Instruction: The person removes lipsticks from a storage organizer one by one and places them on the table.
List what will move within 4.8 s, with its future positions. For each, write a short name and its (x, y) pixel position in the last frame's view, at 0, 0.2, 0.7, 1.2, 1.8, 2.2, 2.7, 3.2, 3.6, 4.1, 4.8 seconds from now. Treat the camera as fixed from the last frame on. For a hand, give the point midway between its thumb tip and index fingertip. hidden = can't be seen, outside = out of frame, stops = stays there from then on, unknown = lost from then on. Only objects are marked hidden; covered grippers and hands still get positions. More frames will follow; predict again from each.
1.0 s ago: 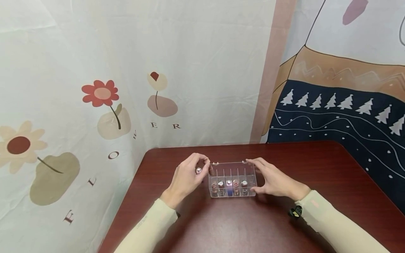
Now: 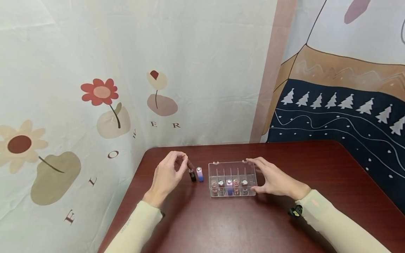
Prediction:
brown lipstick with rose-gold top: (189, 164) (187, 164) (181, 164) (182, 171) (184, 176) stops
left hand: (180, 159) (177, 159) (173, 161) (174, 167) (177, 171) (178, 172) (178, 173) (178, 172) (177, 168) (184, 165) (203, 167)

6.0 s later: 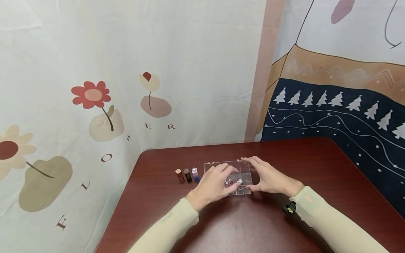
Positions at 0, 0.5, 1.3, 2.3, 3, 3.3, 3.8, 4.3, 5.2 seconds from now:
silver lipstick: (240, 186) (240, 186) (240, 186) (241, 184) (239, 180) (236, 177) (231, 171) (222, 168) (203, 163)
left hand: (233, 179) (235, 182) (235, 181) (236, 180) (234, 176) (230, 173) (226, 169) (215, 165) (195, 159)

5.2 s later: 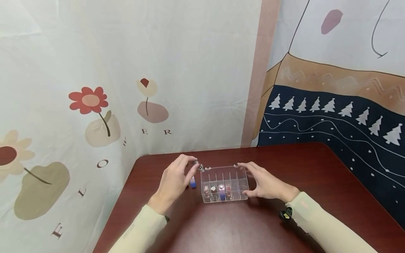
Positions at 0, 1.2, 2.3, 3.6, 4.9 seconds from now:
silver lipstick: (200, 167) (176, 163) (163, 169) (167, 181) (167, 181)
left hand: (191, 163) (167, 160) (155, 167) (160, 178) (160, 177)

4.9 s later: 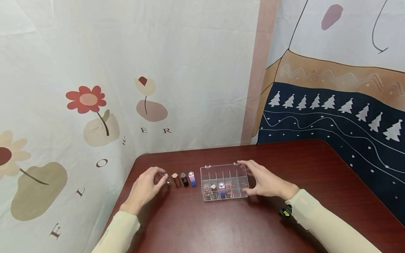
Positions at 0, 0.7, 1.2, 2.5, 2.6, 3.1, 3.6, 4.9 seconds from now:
left hand: (160, 176) (164, 169) (176, 169) (212, 179) (215, 180) (223, 183) (225, 185) (226, 187)

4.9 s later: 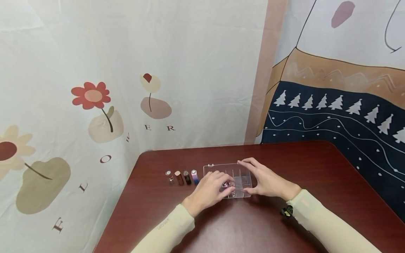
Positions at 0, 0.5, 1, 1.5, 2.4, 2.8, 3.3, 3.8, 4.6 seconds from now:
clear pink lipstick: (232, 189) (232, 188) (232, 187) (231, 186) (225, 179) (217, 174) (205, 173) (196, 175) (194, 183)
left hand: (228, 186) (228, 186) (228, 185) (227, 184) (219, 176) (211, 172) (199, 170) (188, 173) (189, 181)

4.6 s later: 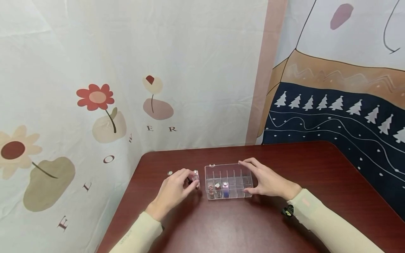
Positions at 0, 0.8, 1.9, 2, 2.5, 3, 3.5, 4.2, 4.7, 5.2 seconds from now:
left hand: (191, 181) (191, 183) (191, 183) (191, 182) (195, 177) (214, 183) (224, 185) stops

